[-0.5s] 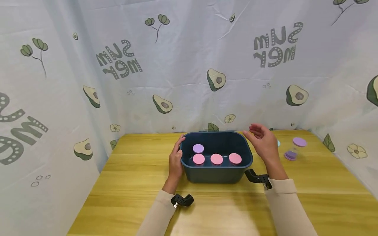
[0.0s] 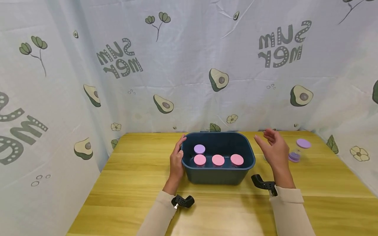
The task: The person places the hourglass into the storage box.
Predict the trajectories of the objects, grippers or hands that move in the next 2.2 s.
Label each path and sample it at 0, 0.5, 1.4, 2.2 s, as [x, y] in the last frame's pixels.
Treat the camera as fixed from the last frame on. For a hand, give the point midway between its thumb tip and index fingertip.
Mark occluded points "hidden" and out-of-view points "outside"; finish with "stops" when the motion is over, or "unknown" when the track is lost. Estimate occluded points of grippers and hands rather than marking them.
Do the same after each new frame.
right hand: [270, 133] [282, 135] [285, 142] [283, 143]

